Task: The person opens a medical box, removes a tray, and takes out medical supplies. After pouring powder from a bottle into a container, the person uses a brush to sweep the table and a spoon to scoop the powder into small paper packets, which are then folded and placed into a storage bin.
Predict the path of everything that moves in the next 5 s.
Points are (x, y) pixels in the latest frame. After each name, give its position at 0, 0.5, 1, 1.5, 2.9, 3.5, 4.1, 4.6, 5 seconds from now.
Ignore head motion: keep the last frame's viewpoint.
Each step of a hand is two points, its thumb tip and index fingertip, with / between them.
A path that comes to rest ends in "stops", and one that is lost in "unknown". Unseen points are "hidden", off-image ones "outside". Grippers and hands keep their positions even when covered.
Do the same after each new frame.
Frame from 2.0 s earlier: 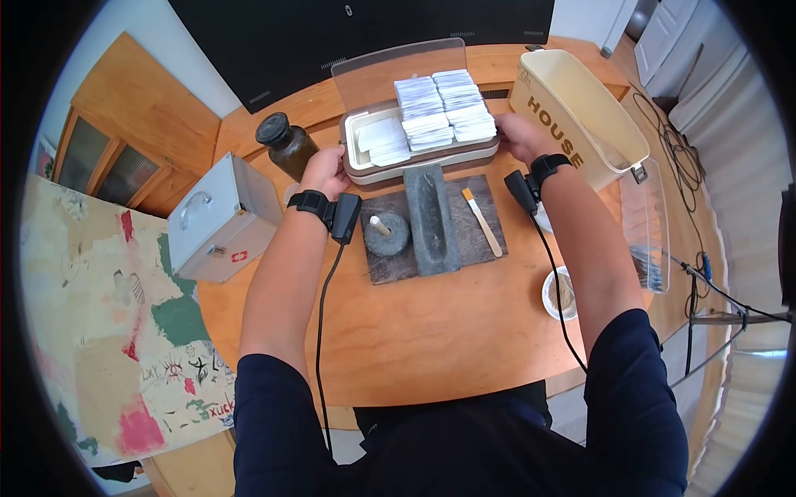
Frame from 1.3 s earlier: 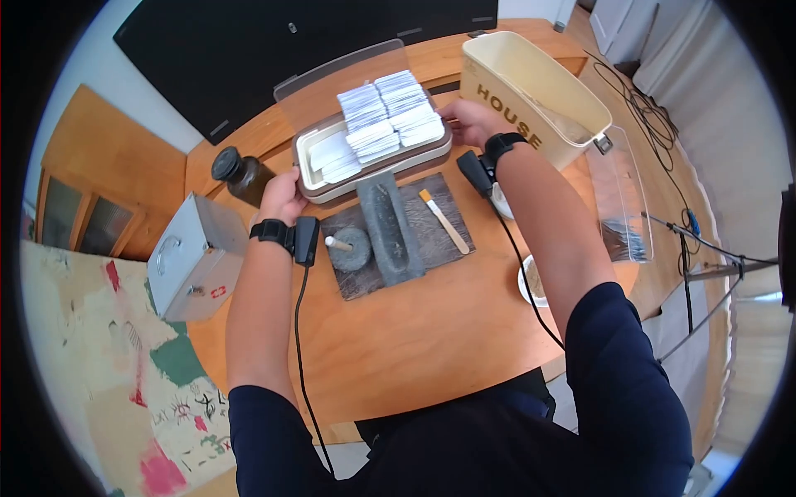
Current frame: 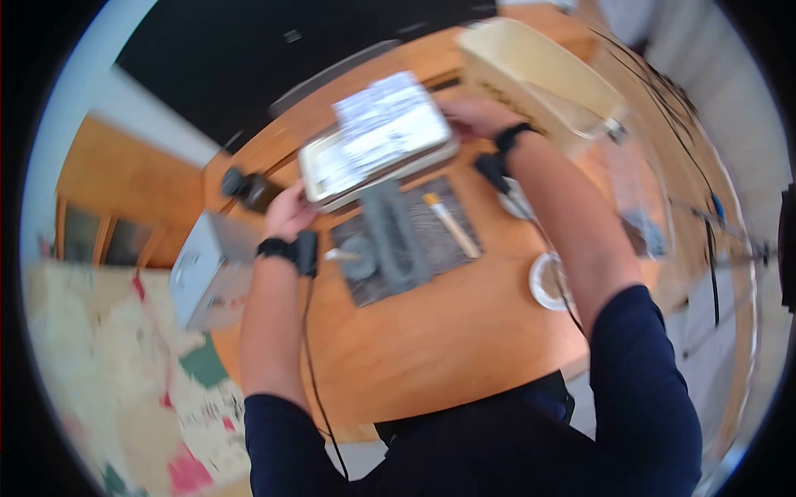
cream lidded organizer tray with paper packets: (378, 145) (368, 151) (368, 149) (373, 147) (364, 149) (406, 59) (563, 65) stops
left hand: (302, 177)/(314, 177) (305, 188)/(312, 186) (303, 176)/(310, 189) (311, 185)/(319, 189) (304, 185)/(303, 182) (302, 97)/(301, 97) (493, 74)/(477, 80) (502, 73)/(472, 69) (569, 301)/(564, 252)
right hand: (423, 102)/(425, 118) (440, 105)/(441, 118) (436, 104)/(438, 122) (433, 106)/(440, 126) (433, 112)/(434, 115) (509, 32)/(502, 35) (628, 66)/(621, 61) (625, 66)/(616, 65) (687, 73)/(678, 62)

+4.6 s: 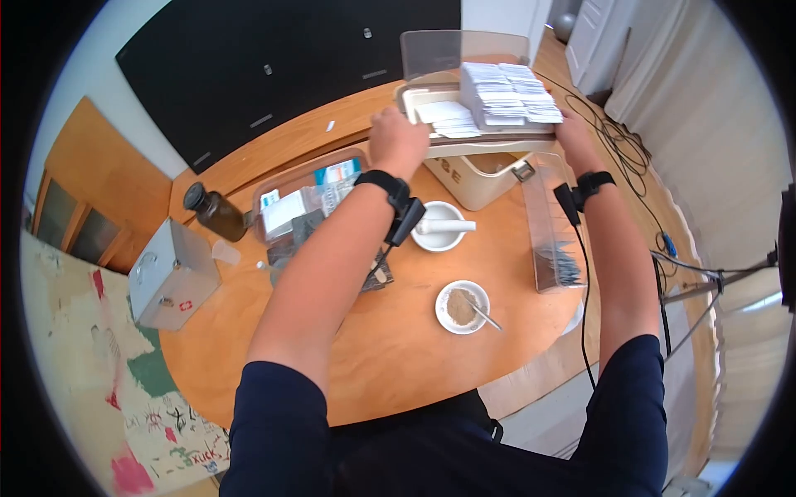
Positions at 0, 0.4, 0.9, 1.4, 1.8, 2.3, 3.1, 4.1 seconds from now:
translucent brown plastic tray: (312, 194) (312, 194) (308, 198) (286, 155) (260, 262) (348, 380) stops
clear zip bag of white pads: (285, 211) (285, 211) (285, 211) (252, 176) (212, 311) (320, 399) (324, 396) (318, 386)
printed clear bag of cotton balls: (336, 195) (336, 195) (336, 195) (316, 153) (309, 263) (382, 397) (378, 391) (378, 391)
teal and white packet: (338, 173) (338, 173) (338, 173) (318, 122) (292, 190) (373, 356) stops
small blue and white alcohol wipe sachets: (270, 199) (270, 199) (270, 199) (240, 159) (187, 267) (287, 375) stops
left hand: (419, 122)/(396, 119) (433, 309)/(432, 268) (290, 413)/(289, 402) (288, 413)/(288, 405) (231, 429)/(222, 404) (289, 437)/(275, 416) (306, 424)/(298, 389) (300, 409)/(304, 393)
right hand: (546, 111)/(539, 110) (586, 106)/(579, 97) (373, 181)/(382, 191) (358, 133)/(368, 143) (367, 229)/(383, 243) (422, 390)/(427, 388) (407, 386)/(409, 379) (324, 423)/(331, 407)

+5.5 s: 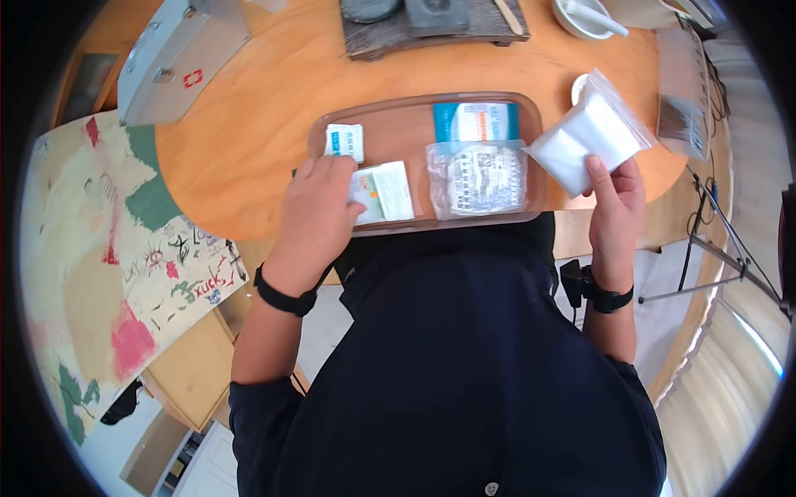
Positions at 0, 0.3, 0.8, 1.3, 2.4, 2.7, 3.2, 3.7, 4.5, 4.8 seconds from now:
clear zip bag of white pads: (590, 135) (591, 138) (606, 145) (619, 150) (617, 158) (616, 164) (615, 171) (614, 170) (604, 163) (607, 169)
printed clear bag of cotton balls: (479, 179) (479, 179) (493, 179) (402, 164) (486, 198) (477, 211) stops
teal and white packet: (476, 123) (476, 123) (476, 123) (476, 123) (476, 123) (476, 123) (482, 134) (448, 119) (364, 121) (410, 128)
left hand: (356, 205)/(353, 168) (357, 199)/(354, 162) (471, 190)/(473, 146) (387, 165)/(380, 150) (483, 210)/(495, 189) (466, 182)/(465, 171) (465, 149)/(470, 121) (441, 119)/(440, 119) (338, 125)/(338, 119) (387, 131)/(389, 118)
right hand: (594, 154)/(594, 138) (592, 158)/(595, 140) (606, 165)/(609, 147) (617, 169)/(618, 152) (613, 181)/(620, 156) (612, 189)/(620, 161) (612, 195)/(621, 168) (608, 194)/(618, 166) (601, 189)/(611, 161) (604, 193)/(616, 166)

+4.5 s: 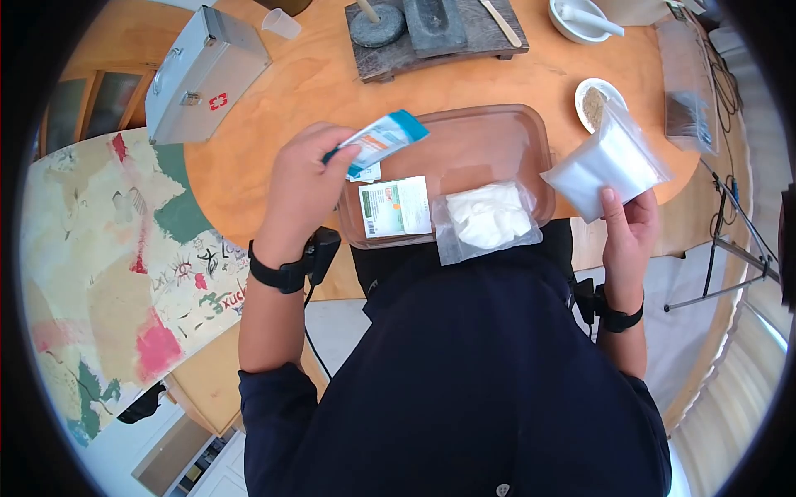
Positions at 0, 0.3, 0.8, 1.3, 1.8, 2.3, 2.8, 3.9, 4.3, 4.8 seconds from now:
clear zip bag of white pads: (607, 165) (610, 171) (604, 167) (598, 166) (599, 169) (599, 165) (596, 164) (599, 161) (593, 165) (552, 169)
teal and white packet: (377, 140) (422, 144) (417, 151) (414, 153) (409, 148) (384, 126) (362, 121) (300, 108) (283, 113) (388, 113)
left hand: (353, 145)/(353, 139) (399, 148)/(401, 136) (397, 154)/(400, 141) (394, 157)/(397, 146) (390, 153)/(391, 144) (363, 133)/(365, 125) (342, 128)/(343, 119) (291, 123)/(286, 99) (275, 130)/(273, 109) (389, 167)/(380, 128)
right hand: (605, 191)/(614, 164) (607, 196)/(619, 168) (602, 194)/(613, 164) (599, 193)/(606, 168) (598, 192)/(608, 165) (596, 189)/(607, 163) (592, 187)/(602, 167) (597, 184)/(606, 163) (593, 178)/(604, 155) (559, 188)/(568, 163)

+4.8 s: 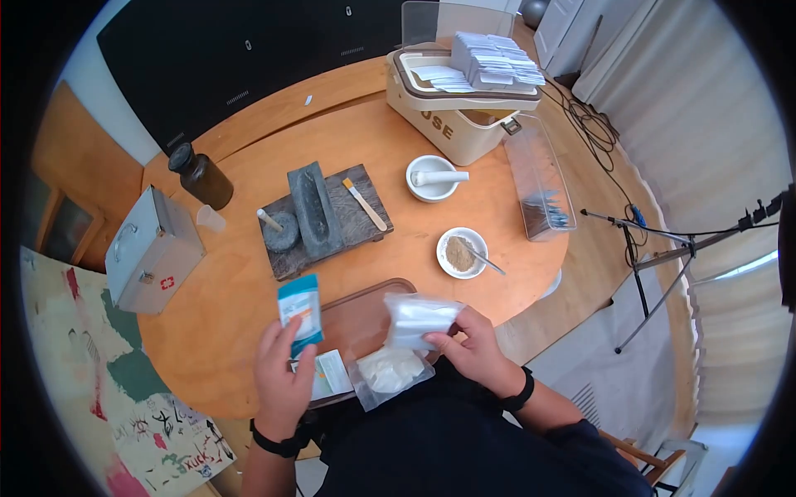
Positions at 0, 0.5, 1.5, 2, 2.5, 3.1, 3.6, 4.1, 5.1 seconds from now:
clear zip bag of white pads: (420, 322) (350, 332) (274, 312) (309, 321) (219, 338) (212, 370) (256, 356) hidden hidden
printed clear bag of cotton balls: (391, 372) (391, 372) (382, 350) (345, 322) (230, 328) (220, 363) (272, 351) (268, 356) (253, 383)
teal and white packet: (300, 314) (346, 302) (281, 281) (294, 289) hidden hidden (229, 332) (221, 348) (207, 374)
white and green flat packet: (326, 375) (326, 375) (326, 375) (326, 375) (326, 375) (316, 372) (304, 377) (256, 362) (248, 389)
small blue and white alcohol wipe sachets: (290, 345) (290, 345) (290, 345) (290, 345) (290, 345) (290, 345) hidden hidden (279, 357)
left hand: (308, 350)/(297, 323) (353, 358)/(341, 327) (260, 327)/(232, 303) (300, 326)/(299, 300) (222, 344)/(200, 322) (212, 376)/(193, 361) (259, 364)/(233, 341) (250, 366)/(238, 341) (244, 395)/(225, 381)
right hand: (429, 334)/(431, 313) (369, 355)/(370, 333) (410, 345)/(405, 341) (369, 309)/(360, 307) (329, 348)/(331, 332) (338, 361)/(332, 348) (331, 351)/(317, 352) (279, 328)/(261, 306) (282, 378)/(278, 364)

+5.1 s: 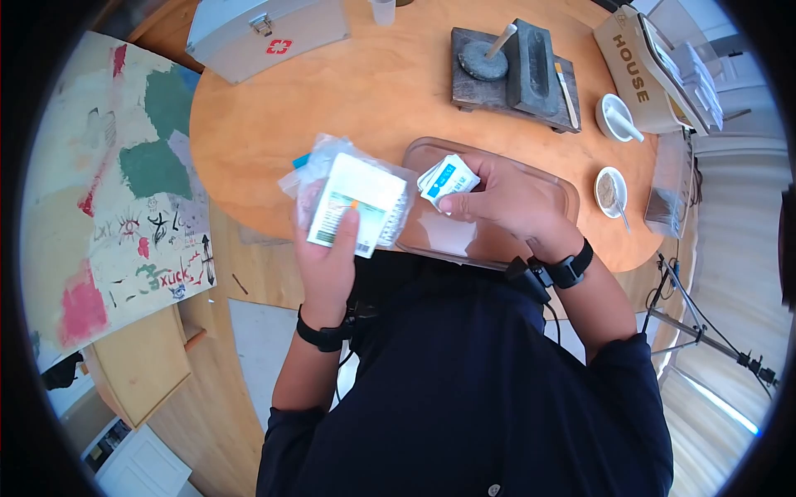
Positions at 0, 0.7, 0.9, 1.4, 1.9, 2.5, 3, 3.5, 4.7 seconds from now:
printed clear bag of cotton balls: (367, 199) (443, 189) (447, 191) (449, 192) (450, 191) (450, 190) (449, 190) (451, 191) (390, 184)
teal and white packet: (303, 163) (393, 145) (399, 146) (399, 147) (401, 146) (402, 145) (402, 145) (403, 145) hidden
white and green flat packet: (356, 205) (431, 190) (436, 192) (437, 193) (437, 192) (438, 191) (437, 193) (440, 193) (359, 186)
small blue and white alcohol wipe sachets: (446, 180) (466, 191) (467, 189) (466, 189) (469, 188) (467, 186) (467, 187) (469, 188) (379, 175)
left hand: (351, 211)/(324, 181) (446, 199)/(409, 161) stops
right hand: (439, 208)/(431, 189) (479, 201)/(472, 184) (480, 194)/(472, 182) (477, 189)/(469, 188) (477, 184)/(471, 186) (477, 182)/(469, 185) (475, 185)/(467, 186) (467, 186)/(468, 190) (581, 219)/(583, 215)

